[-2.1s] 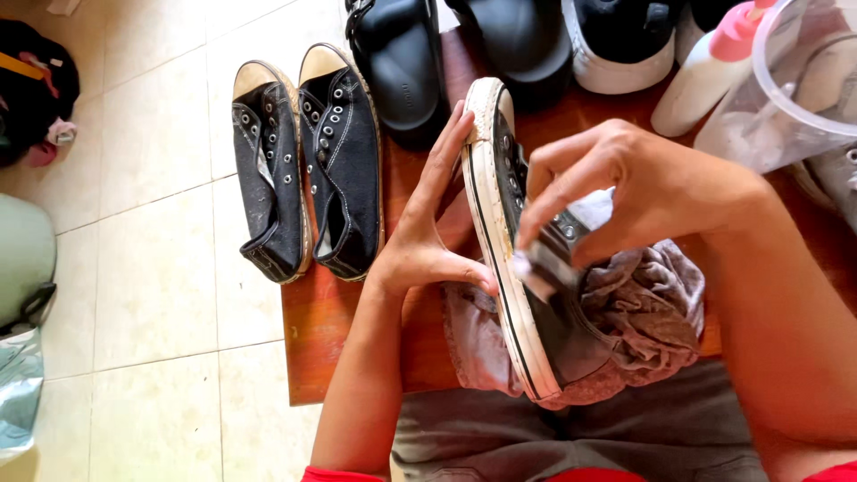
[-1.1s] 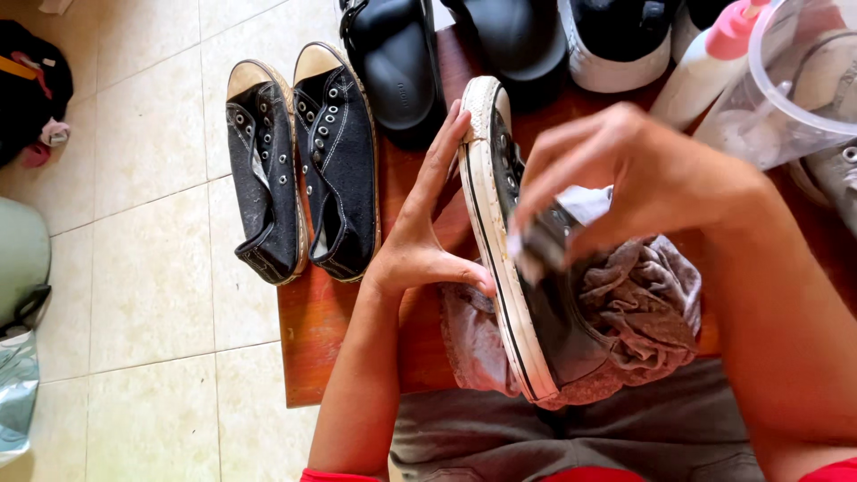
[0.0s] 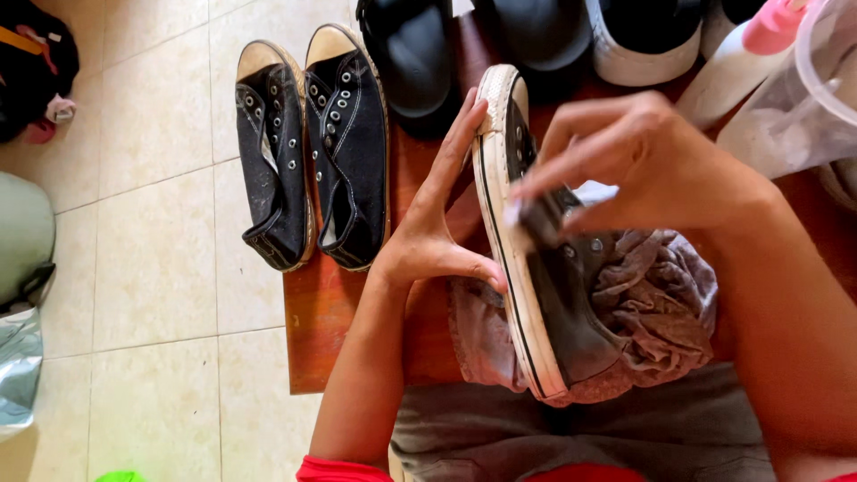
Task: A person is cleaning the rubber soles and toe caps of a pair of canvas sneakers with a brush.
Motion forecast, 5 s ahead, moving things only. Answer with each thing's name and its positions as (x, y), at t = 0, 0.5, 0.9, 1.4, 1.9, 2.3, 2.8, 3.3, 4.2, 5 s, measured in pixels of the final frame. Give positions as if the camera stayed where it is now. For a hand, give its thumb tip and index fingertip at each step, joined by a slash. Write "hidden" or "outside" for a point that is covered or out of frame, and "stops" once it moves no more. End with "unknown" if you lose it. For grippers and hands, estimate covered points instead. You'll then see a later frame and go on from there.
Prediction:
grey canvas sneaker with white sole: (538, 238) (537, 239) (539, 241) (538, 240) (536, 239) (536, 235) (513, 205) (525, 206) (519, 204) (518, 199)
dark scrub brush with white bristles: (542, 217) (538, 231) (550, 230) (550, 231) (537, 224) (540, 107) (529, 111) (521, 114) (537, 130) (537, 217)
left hand: (500, 291)/(478, 110) (498, 291)/(480, 113) (497, 290)/(479, 111) (502, 290)/(473, 111) (505, 288)/(476, 111) (501, 275)/(452, 102) (487, 255)/(442, 94) (510, 201)/(466, 103) (512, 302)/(461, 112) (521, 296)/(470, 113)
right hand: (548, 262)/(508, 218) (548, 270)/(505, 230) (554, 234)/(521, 161) (557, 237)/(529, 172) (537, 229)/(525, 152) (537, 141)/(541, 73) (539, 131)/(536, 80) (523, 130)/(517, 81) (520, 172)/(524, 99) (544, 280)/(507, 234)

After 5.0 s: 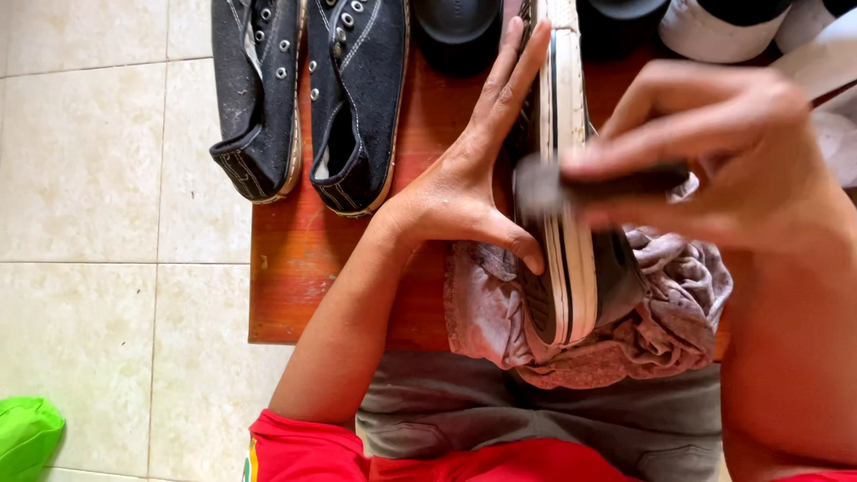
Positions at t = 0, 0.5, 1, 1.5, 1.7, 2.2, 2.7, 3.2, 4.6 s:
dark scrub brush with white bristles: (596, 185) (615, 115) (617, 115) (614, 107) (633, 175) (626, 232) (622, 242) (608, 232) (614, 243)
right hand: (584, 258)/(558, 198) (585, 176)/(595, 106) (585, 164)/(601, 99) (578, 169)/(598, 105) (613, 159)/(631, 87) (624, 223)/(615, 154) (628, 272)/(601, 207) (618, 288)/(586, 239) (629, 253)/(592, 214)

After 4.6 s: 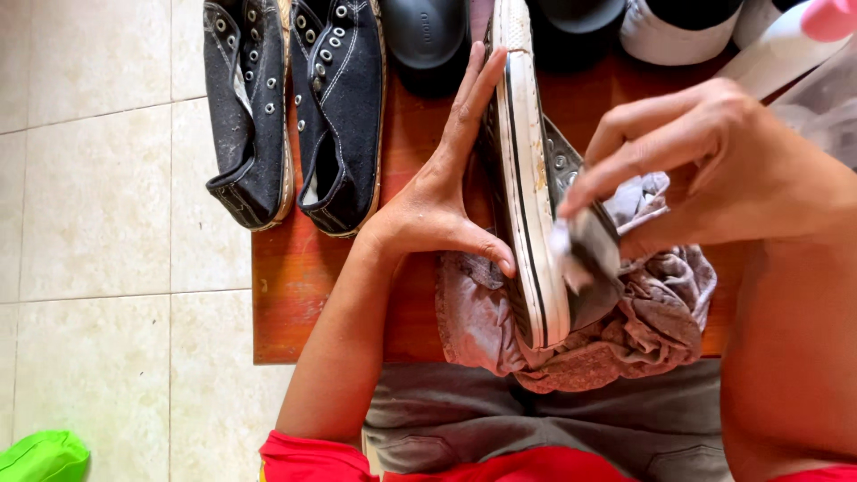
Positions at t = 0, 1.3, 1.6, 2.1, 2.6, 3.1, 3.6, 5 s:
dark scrub brush with white bristles: (587, 245) (555, 133) (538, 171) (531, 205) (541, 231) (520, 195) (541, 236) (544, 237)
left hand: (512, 277)/(496, 61) (504, 271)/(493, 68) (502, 257)/(485, 70) (499, 231)/(476, 70) (503, 231)/(478, 69) (501, 228)/(478, 64) (503, 219)/(478, 57) (503, 211)/(480, 54)
right hand: (602, 254)/(562, 219) (546, 174)/(548, 100) (555, 246)/(523, 170) (534, 242)/(508, 197) (561, 255)/(518, 238) (533, 257)/(512, 190) (553, 271)/(515, 241) (560, 247)/(526, 216)

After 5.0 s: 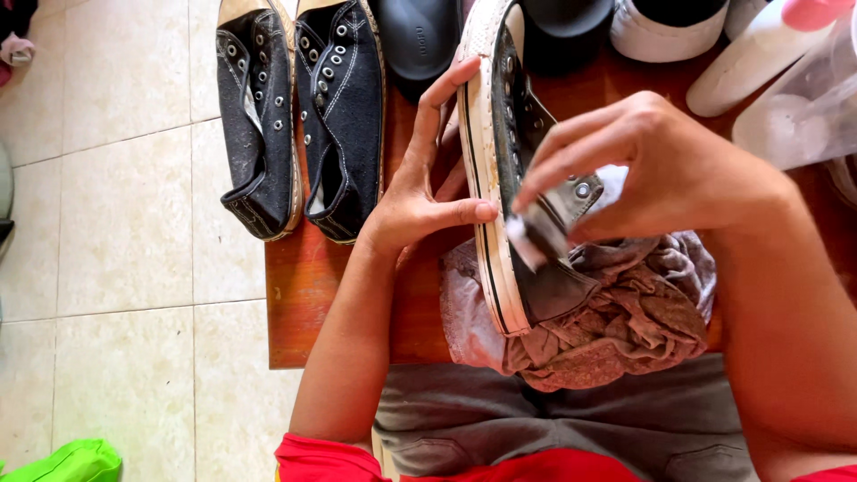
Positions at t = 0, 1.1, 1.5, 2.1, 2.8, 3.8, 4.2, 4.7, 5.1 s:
grey canvas sneaker with white sole: (522, 163) (512, 168) (512, 167) (514, 167) (517, 166) (511, 152) stops
dark scrub brush with white bristles: (538, 234) (536, 203) (551, 240) (536, 192) (526, 91) (525, 150) (526, 160) (534, 154) (543, 273)
left hand: (494, 210)/(468, 63) (492, 210)/(468, 63) (494, 209)/(465, 64) (495, 209)/(468, 65) (496, 207)/(469, 61) (499, 263)/(456, 59) (494, 236)/(458, 60) stops
right hand: (555, 244)/(518, 215) (550, 233)/(514, 195) (560, 249)/(532, 237) (549, 216)/(514, 184) (519, 145)/(533, 51) (536, 188)/(524, 103) (521, 195)/(510, 147) (551, 204)/(527, 135) (570, 288)/(521, 265)

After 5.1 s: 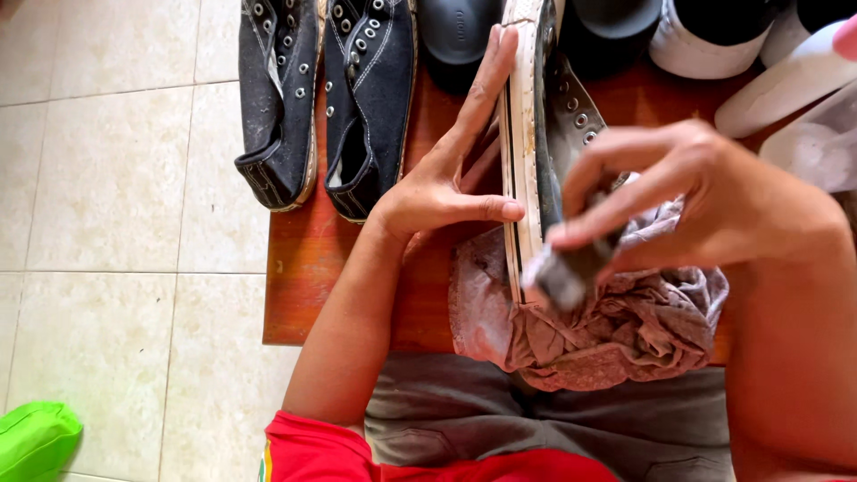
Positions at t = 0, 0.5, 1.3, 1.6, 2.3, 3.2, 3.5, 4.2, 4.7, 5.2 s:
dark scrub brush with white bristles: (569, 268) (573, 224) (593, 262) (577, 149) (591, 232) (595, 271) (592, 256) (599, 233) (575, 236) (578, 222)
left hand: (525, 221)/(510, 44) (525, 222)/(513, 46) (526, 218)/(512, 41) (529, 221)/(515, 46) (528, 217)/(512, 44) (526, 218)/(509, 43) (525, 218)/(510, 53) (528, 220)/(512, 54) (514, 147)/(507, 56) (510, 140)/(511, 59)
right hand: (594, 286)/(550, 257) (597, 259)/(554, 212) (612, 227)/(581, 184) (582, 164)/(571, 121) (621, 215)/(592, 185) (608, 228)/(584, 202) (625, 291)/(573, 254) (603, 227)/(589, 153) (571, 239)/(556, 168) (567, 226)/(562, 143)

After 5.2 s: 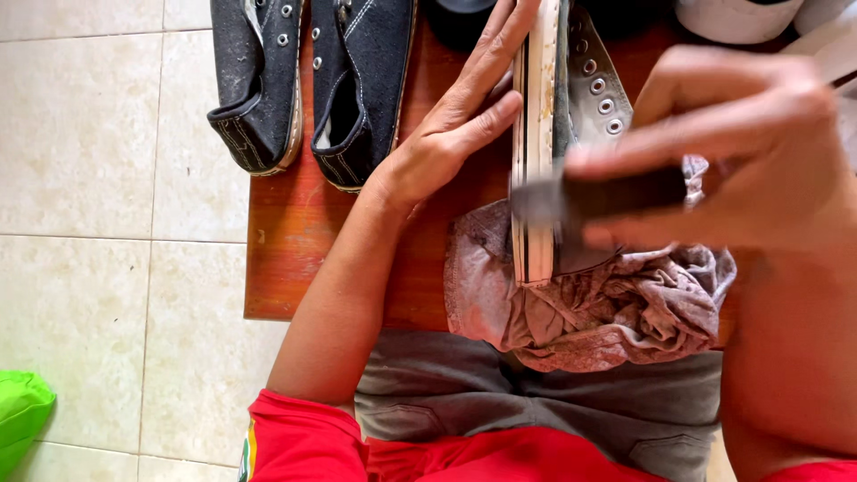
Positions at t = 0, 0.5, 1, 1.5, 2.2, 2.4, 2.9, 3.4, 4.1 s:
grey canvas sneaker with white sole: (562, 107) (563, 109) (564, 113) (571, 115) (566, 114) (565, 116) (560, 129) (567, 105) outside
dark scrub brush with white bristles: (596, 197) (593, 212) (601, 186) (608, 170) (604, 250) (613, 142) (636, 108) (669, 52) outside
left hand: (524, 103)/(529, 7) (522, 98)/(532, 9) (520, 98)/(531, 9) (543, 122)/outside (538, 123)/outside (537, 121)/outside (521, 117)/(588, 59) (549, 290)/(587, 205) outside/(747, 401)
right hand: (583, 201)/(586, 106) (580, 212)/(581, 121) (612, 196)/(600, 122) (618, 183)/(618, 110) (628, 284)/(585, 257) (626, 201)/(608, 148) (630, 158)/(640, 75) (659, 109)/(674, 23) outside

